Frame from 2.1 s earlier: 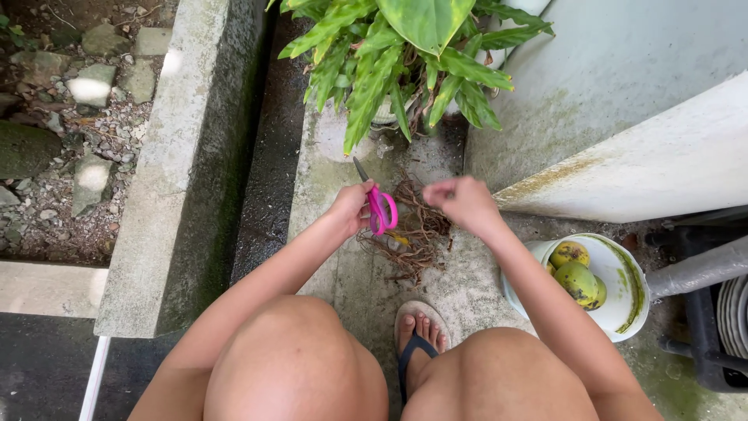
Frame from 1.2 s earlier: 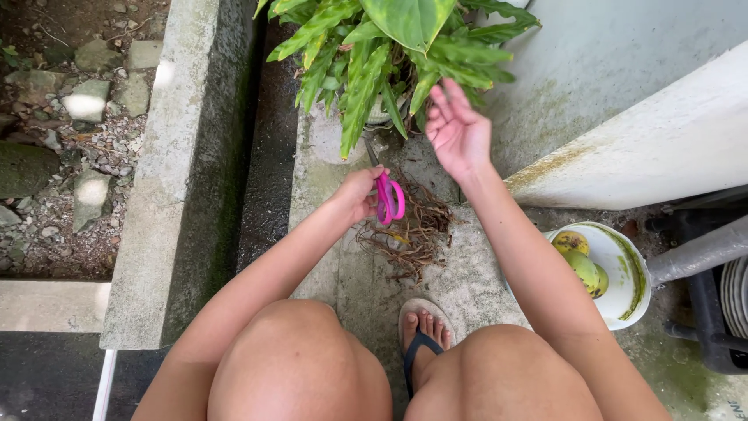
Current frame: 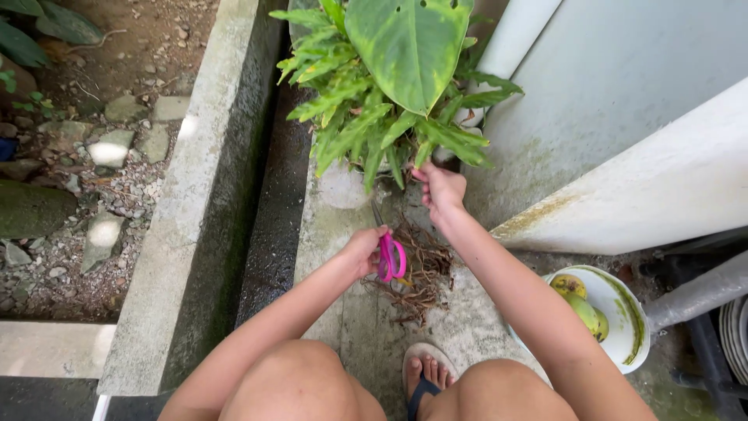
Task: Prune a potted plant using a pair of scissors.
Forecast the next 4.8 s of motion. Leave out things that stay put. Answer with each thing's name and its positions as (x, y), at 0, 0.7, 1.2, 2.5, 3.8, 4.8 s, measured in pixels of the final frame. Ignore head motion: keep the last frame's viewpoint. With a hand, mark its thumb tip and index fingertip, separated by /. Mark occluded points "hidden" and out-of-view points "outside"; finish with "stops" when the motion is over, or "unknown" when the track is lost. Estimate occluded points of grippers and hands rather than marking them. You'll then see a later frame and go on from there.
pink-handled scissors: (387, 249) (391, 248) (381, 248) (389, 248) (362, 251) (356, 259)
dried brown leaf strip: (415, 167) (441, 186) (437, 253) hidden hidden hidden
left hand: (384, 226)/(391, 233) (389, 228)/(394, 236) (379, 226)/(385, 233) (388, 224)/(393, 232) (369, 221)/(369, 229) (369, 231)/(367, 240)
right hand: (427, 162)/(421, 165) (455, 203)/(449, 200) (442, 263)/(444, 247) (460, 175)/(454, 175) (405, 175)/(404, 172) (438, 239)/(434, 226)

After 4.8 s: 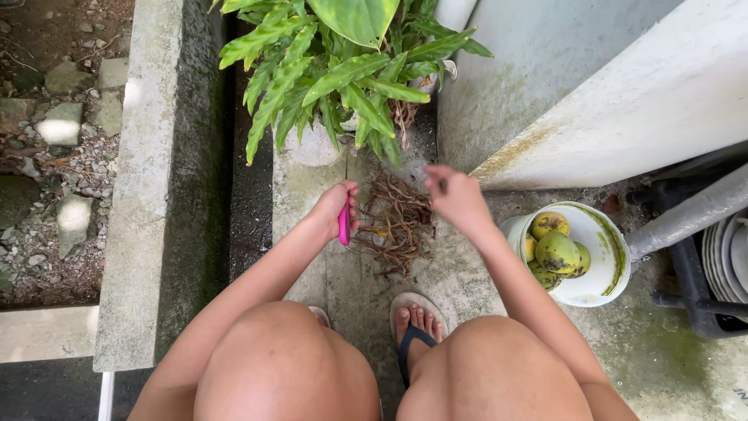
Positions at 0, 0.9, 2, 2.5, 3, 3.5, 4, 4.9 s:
pink-handled scissors: (345, 214) (345, 213) (344, 208) (342, 212) (335, 212) (331, 204) (331, 207) (340, 207)
left hand: (355, 183)/(354, 192) (354, 183)/(353, 192) (356, 179)/(354, 188) (353, 185)/(358, 196) (346, 184)/(351, 196) (339, 176)/(346, 187) stops
right hand: (427, 182)/(421, 169) (382, 226)/(380, 220) (387, 104)/(392, 104) (401, 111)/(394, 113) (393, 128)/(388, 133) (372, 158)/(362, 157) (346, 156)/(347, 152) (383, 125)/(372, 120)

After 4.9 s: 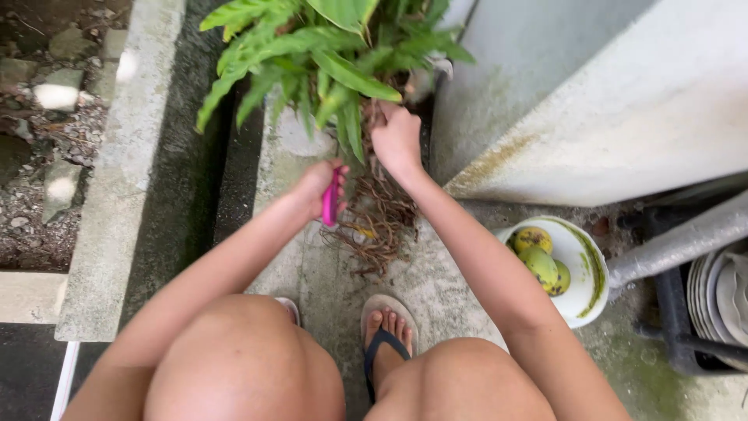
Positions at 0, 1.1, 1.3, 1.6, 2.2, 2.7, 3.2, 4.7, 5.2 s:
pink-handled scissors: (331, 193) (323, 206) (326, 205) (341, 202) (335, 214) (335, 216) (323, 226) (333, 209) (330, 216)
dried brown stem: hidden hidden hidden hidden (369, 134) (396, 183) (390, 176) hidden hidden
left hand: (338, 162)/(346, 173) (330, 176)/(336, 185) (334, 176)/(340, 185) (346, 171)/(354, 181) (344, 175)/(349, 186) (347, 180)/(349, 195) (340, 193)/(342, 203) (354, 180)/(344, 192) (350, 187)/(341, 198)
right hand: (381, 115)/(371, 109) (409, 239)/(406, 214) (397, 181)/(403, 163) (375, 124)/(368, 111) (372, 137)/(365, 138) (398, 202)/(391, 203) (397, 200)/(390, 202) (358, 119)/(372, 103) (403, 124)/(392, 130)

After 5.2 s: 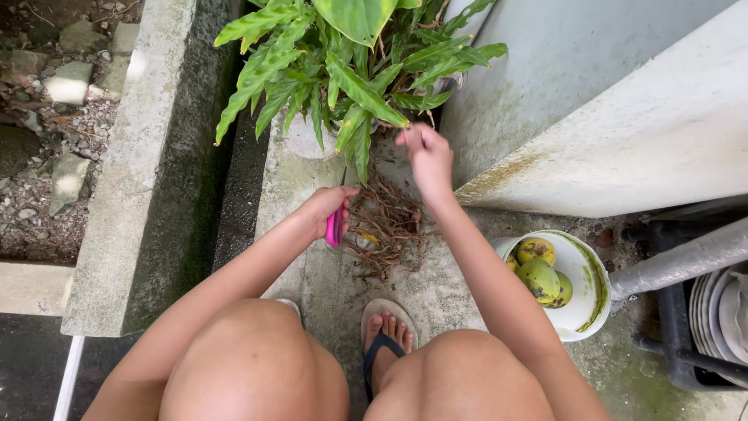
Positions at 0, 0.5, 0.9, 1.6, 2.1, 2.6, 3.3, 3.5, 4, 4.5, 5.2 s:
pink-handled scissors: (335, 218) (336, 221) (336, 222) (353, 210) (358, 213) (347, 217) (335, 217) (333, 216) (321, 223) (299, 233) (352, 114)
dried brown leaf strip: hidden hidden hidden hidden (437, 129) (408, 194) hidden hidden hidden hidden hidden
left hand: (356, 189)/(347, 201) (359, 196)/(348, 207) (358, 197)/(351, 206) (371, 182)/(363, 194) (376, 185)/(370, 197) (364, 188)/(358, 199) (352, 190)/(344, 201) (350, 190)/(341, 202) (334, 195)/(334, 200) (313, 192)/(302, 212) (402, 67)/(406, 46)
right hand: (410, 129)/(399, 135) (390, 236)/(399, 247) (394, 247)/(399, 226) (400, 108)/(397, 106) (434, 137)/(425, 153) (413, 201)/(416, 188) (431, 215)/(414, 196) (442, 240)/(428, 219) (373, 209)/(375, 203) (391, 130)/(387, 138) (419, 62)/(419, 59)

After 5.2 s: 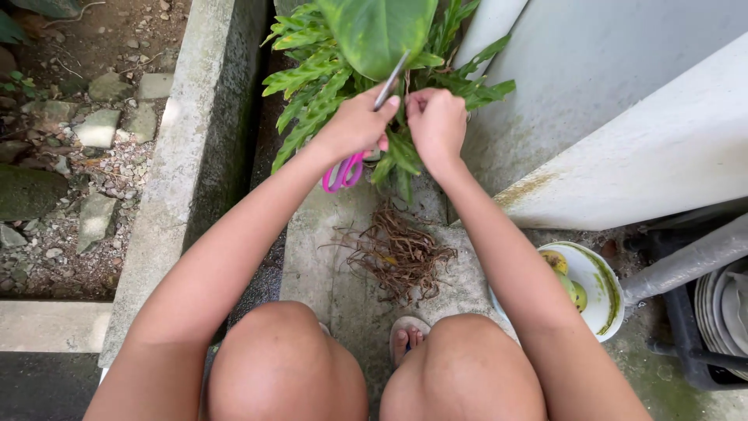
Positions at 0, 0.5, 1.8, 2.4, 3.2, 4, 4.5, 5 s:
pink-handled scissors: (360, 143) (359, 167) (330, 149) (326, 189) (346, 158) (320, 149) (451, 147) (437, 187)
thin dried tan stalk: (407, 87) (409, 155) hidden hidden hidden hidden hidden hidden
long dried tan leaf: hidden hidden hidden hidden hidden (399, 122) (399, 122) (379, 117)
left hand: (401, 103)/(402, 86) (400, 135)/(387, 158) (365, 127)/(358, 143) (355, 169)/(355, 182) (372, 153)/(363, 157) (326, 112)/(357, 125) (374, 117)/(377, 108) (371, 123)/(367, 127)
right hand: (413, 98)/(412, 96) (415, 172)/(411, 166) (404, 150)/(397, 147) (414, 132)/(408, 126) (427, 110)/(412, 103) (378, 189)/(387, 168) (462, 186)/(473, 173) (447, 219)/(449, 220)

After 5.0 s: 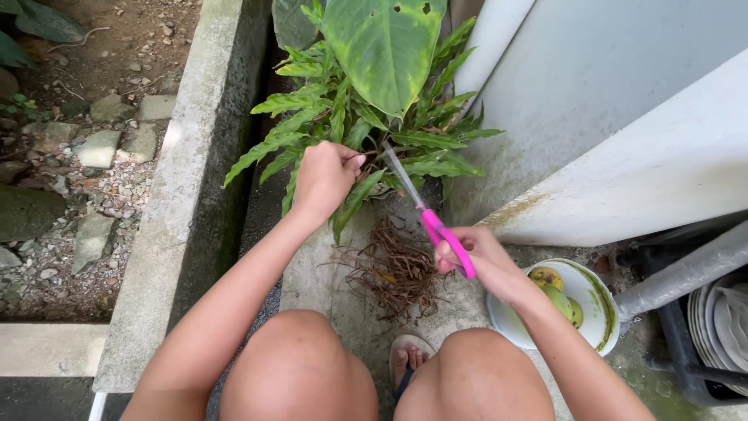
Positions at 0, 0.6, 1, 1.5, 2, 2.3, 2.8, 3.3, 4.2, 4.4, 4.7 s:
pink-handled scissors: (428, 218) (415, 193) (416, 217) (411, 224) (420, 214) (395, 212) (394, 218) (389, 213) (450, 204) (405, 203) (402, 204)
long dried tan leaf: (369, 156) (356, 166) (370, 140) (365, 157) (359, 157) (361, 153) (361, 154) (363, 155) (353, 172) (347, 184) (354, 193)
left hand: (362, 156)/(358, 159) (347, 165)/(347, 166) (371, 160)/(362, 151) (361, 177)/(354, 176) (351, 179)/(342, 182) (349, 174)/(341, 184) (353, 177)/(344, 185) (357, 181)/(346, 186) (331, 177)/(328, 177) (327, 187)/(324, 188) (337, 203)/(331, 199)
right hand: (438, 250)/(440, 250) (441, 192)/(421, 232) (431, 212)/(420, 255) (426, 215)/(414, 259) (440, 217)/(425, 263) (408, 196)/(396, 243) (405, 202)/(391, 243) (394, 202)/(385, 235) (485, 208)/(458, 247) (411, 196)/(416, 245) (409, 192)/(411, 236)

